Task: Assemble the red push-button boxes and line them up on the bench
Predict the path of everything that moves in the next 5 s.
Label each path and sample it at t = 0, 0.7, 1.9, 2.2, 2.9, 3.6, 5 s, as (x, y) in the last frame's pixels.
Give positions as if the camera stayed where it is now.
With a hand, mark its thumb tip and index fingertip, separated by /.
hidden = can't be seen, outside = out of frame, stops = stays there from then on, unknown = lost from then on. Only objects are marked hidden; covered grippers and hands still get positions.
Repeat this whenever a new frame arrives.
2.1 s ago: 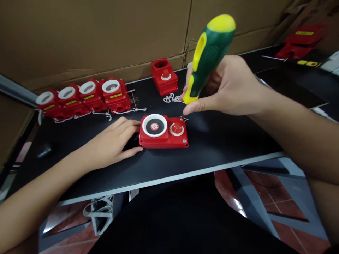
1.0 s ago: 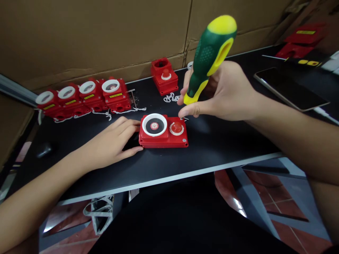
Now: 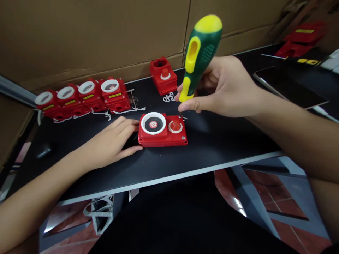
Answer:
red push-button box with white ring: (163, 131) (163, 131) (163, 132) (163, 132) (162, 132) (157, 147) (147, 140)
green and yellow screwdriver: (198, 61) (197, 59) (204, 60) (201, 60) (197, 81) (194, 98) (186, 116)
left hand: (144, 148)/(141, 135) (143, 148)/(141, 136) (143, 150)/(141, 136) (143, 149)/(141, 135) (143, 153)/(137, 140) (137, 157)/(134, 160) (139, 152)/(148, 134)
right hand: (175, 121)/(183, 94) (185, 111)/(179, 97) (182, 111)/(175, 95) (188, 105)/(174, 92) (176, 102)/(178, 112) (176, 121)/(195, 129) (180, 131)/(186, 121)

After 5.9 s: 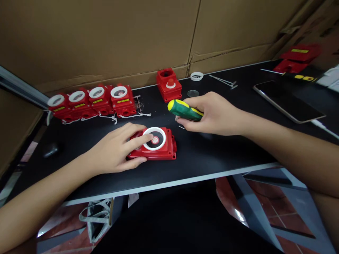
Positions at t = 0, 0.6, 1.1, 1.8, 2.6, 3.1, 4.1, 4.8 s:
green and yellow screwdriver: (188, 111) (179, 114) (179, 117) (179, 118) (183, 112) (221, 77) (217, 93) hidden
small silver screw: (177, 119) (169, 128) (169, 129) stops
right hand: (177, 124)/(182, 123) (168, 130)/(169, 131) (169, 133)/(172, 131) (167, 137)/(173, 133) (174, 125)/(182, 122) (201, 89)/(190, 103) (192, 118)/(183, 119) unknown

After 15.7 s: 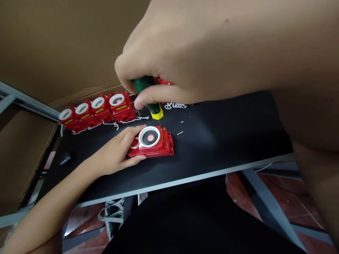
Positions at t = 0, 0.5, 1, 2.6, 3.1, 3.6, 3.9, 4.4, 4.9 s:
green and yellow screwdriver: (150, 97) (154, 93) (149, 94) (150, 93) (150, 90) (146, 97) (146, 90) (170, 91) (170, 127)
right hand: (135, 98)/(149, 78) (141, 102)/(132, 90) (151, 98)/(144, 63) (160, 87)/(134, 87) (171, 46)/(149, 64) (138, 74)/(158, 92) (116, 110)/(137, 90) (121, 109)/(147, 121) (176, 133)/(174, 125)

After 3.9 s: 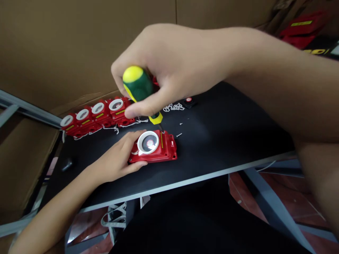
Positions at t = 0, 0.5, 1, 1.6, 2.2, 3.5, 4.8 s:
red push-button box with white ring: (153, 147) (152, 147) (149, 142) (146, 136) stops
green and yellow screwdriver: (144, 95) (167, 95) (169, 130) (161, 127) (160, 130) (146, 100) (137, 113)
left hand: (147, 163)/(147, 133) (146, 162)/(148, 134) (145, 156)/(144, 130) (143, 149)/(139, 125) stops
right hand: (116, 116)/(135, 95) (120, 114)/(146, 124) (176, 135)/(173, 128) (168, 132)/(170, 128) (164, 131)/(177, 133) (104, 65)/(140, 98) (82, 82)/(123, 113)

